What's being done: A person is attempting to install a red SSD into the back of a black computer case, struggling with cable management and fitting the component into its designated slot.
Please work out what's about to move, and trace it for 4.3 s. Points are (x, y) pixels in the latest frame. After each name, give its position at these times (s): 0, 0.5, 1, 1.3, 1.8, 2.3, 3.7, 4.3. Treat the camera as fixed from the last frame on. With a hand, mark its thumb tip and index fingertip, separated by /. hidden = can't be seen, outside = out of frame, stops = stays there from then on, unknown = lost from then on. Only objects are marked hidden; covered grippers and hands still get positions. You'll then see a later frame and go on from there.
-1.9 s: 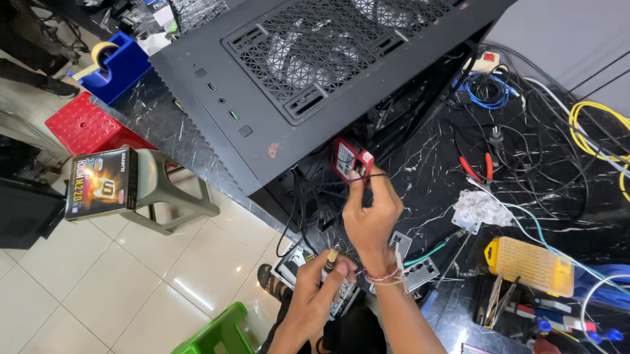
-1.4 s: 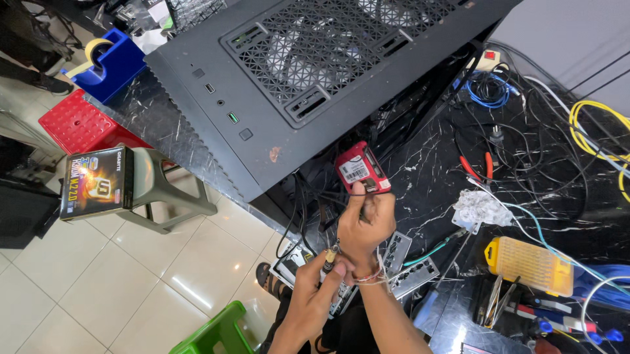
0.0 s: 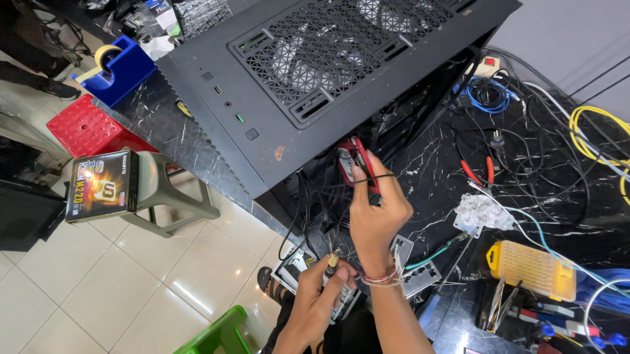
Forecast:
red SSD: (355, 163) (357, 164) (347, 151) (342, 148) (336, 150) hidden hidden hidden
screwdriver with yellowish collar: (332, 265) (343, 262) (344, 265) (350, 264) (343, 261) (332, 257) (326, 259) (325, 257)
left hand: (343, 266)/(355, 275) (356, 266)/(368, 272) (358, 268)/(368, 276) (363, 268)/(374, 274) (357, 267)/(364, 276) (346, 259)/(355, 272) (340, 262)/(350, 273) (338, 259)/(349, 269)
right hand: (358, 169)/(369, 154) (360, 173)/(369, 155) (347, 157)/(341, 143) (347, 152)/(335, 144) (334, 167)/(330, 143) (327, 164)/(322, 143) (339, 151)/(329, 141) (331, 153)/(319, 135)

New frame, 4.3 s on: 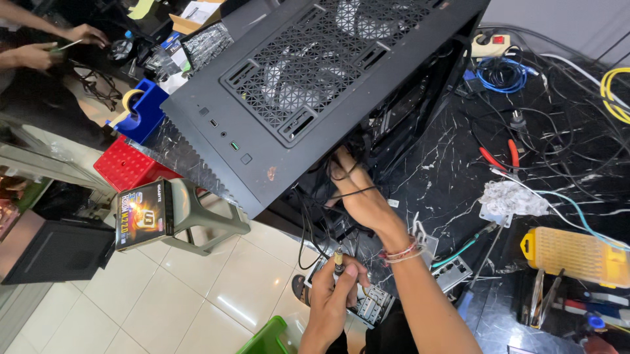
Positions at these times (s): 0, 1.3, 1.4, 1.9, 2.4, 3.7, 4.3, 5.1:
right hand: (330, 162)/(319, 146) (341, 146)/(319, 144) (342, 146)/(315, 142) (335, 152)/(319, 149) (335, 153)/(318, 161) (327, 169)/(316, 155) (323, 174)/(314, 166) (340, 195)/(321, 146)

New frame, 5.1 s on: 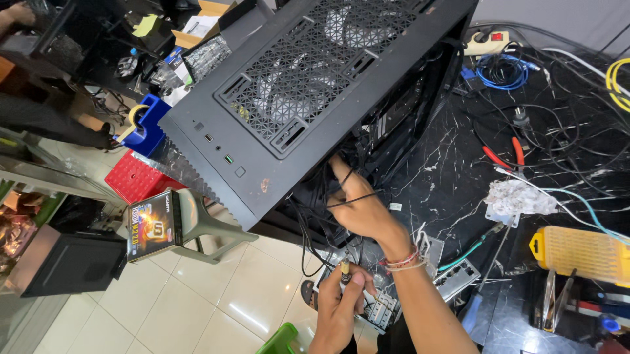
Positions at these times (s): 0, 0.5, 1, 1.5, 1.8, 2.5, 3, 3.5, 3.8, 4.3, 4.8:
screwdriver with yellowish collar: (345, 271) (344, 270) (343, 265) (346, 275) (368, 272) (382, 247) (375, 255) (367, 263) (366, 266) (362, 265) (378, 252)
left hand: (357, 272)/(371, 280) (356, 271)/(368, 281) (356, 267)/(369, 275) (361, 275)/(372, 284) (384, 273)/(394, 283) (402, 249)/(412, 261) (394, 258)/(400, 269) (387, 258)/(391, 273) (385, 264)/(391, 276) (382, 261)/(389, 274) (401, 248)/(403, 262)
right hand: (338, 203)/(318, 155) (321, 194)/(321, 177) (307, 200)/(307, 168) (318, 198)/(311, 162) (329, 179)/(319, 164) (326, 182)/(313, 165) (324, 182)/(307, 178) (322, 189)/(311, 184) (328, 202)/(311, 182) (321, 180)/(312, 179) (321, 179)/(311, 177)

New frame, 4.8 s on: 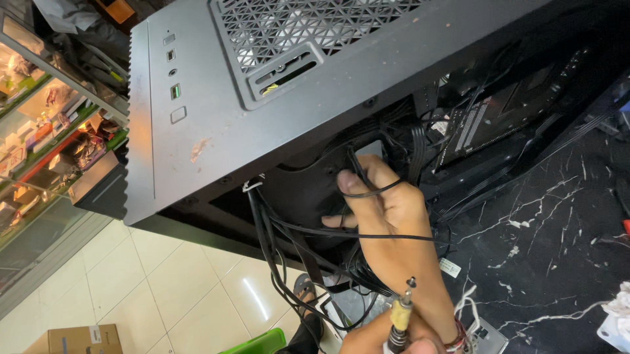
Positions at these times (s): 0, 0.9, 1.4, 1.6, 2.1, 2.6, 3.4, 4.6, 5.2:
screwdriver with yellowish collar: (400, 320) (377, 317) (373, 316) (369, 316) (369, 317) (364, 314) (357, 313) (365, 315) (364, 315)
left hand: (442, 334)/(436, 353) (412, 336)/(417, 352) (407, 332)/(410, 352) (401, 334)/(405, 352) (404, 333)/(406, 353) (396, 329)/(400, 350) (390, 326)/(394, 349) (397, 331)/(402, 349) (395, 332)/(398, 352)
right hand: (344, 175)/(335, 169) (344, 176)/(332, 165) (345, 176)/(340, 172) (342, 176)/(335, 180) (344, 179)/(332, 169) (341, 179)/(325, 162) (342, 182)/(328, 175) (340, 182)/(324, 180) (341, 183)/(333, 185)

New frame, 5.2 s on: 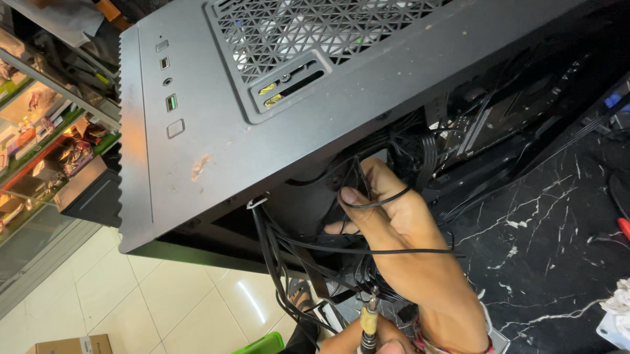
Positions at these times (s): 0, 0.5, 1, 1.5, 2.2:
right hand: (342, 191)/(334, 194) (340, 192)/(324, 186) (338, 192)/(324, 182) (345, 197)/(337, 176) (342, 194)/(334, 190)

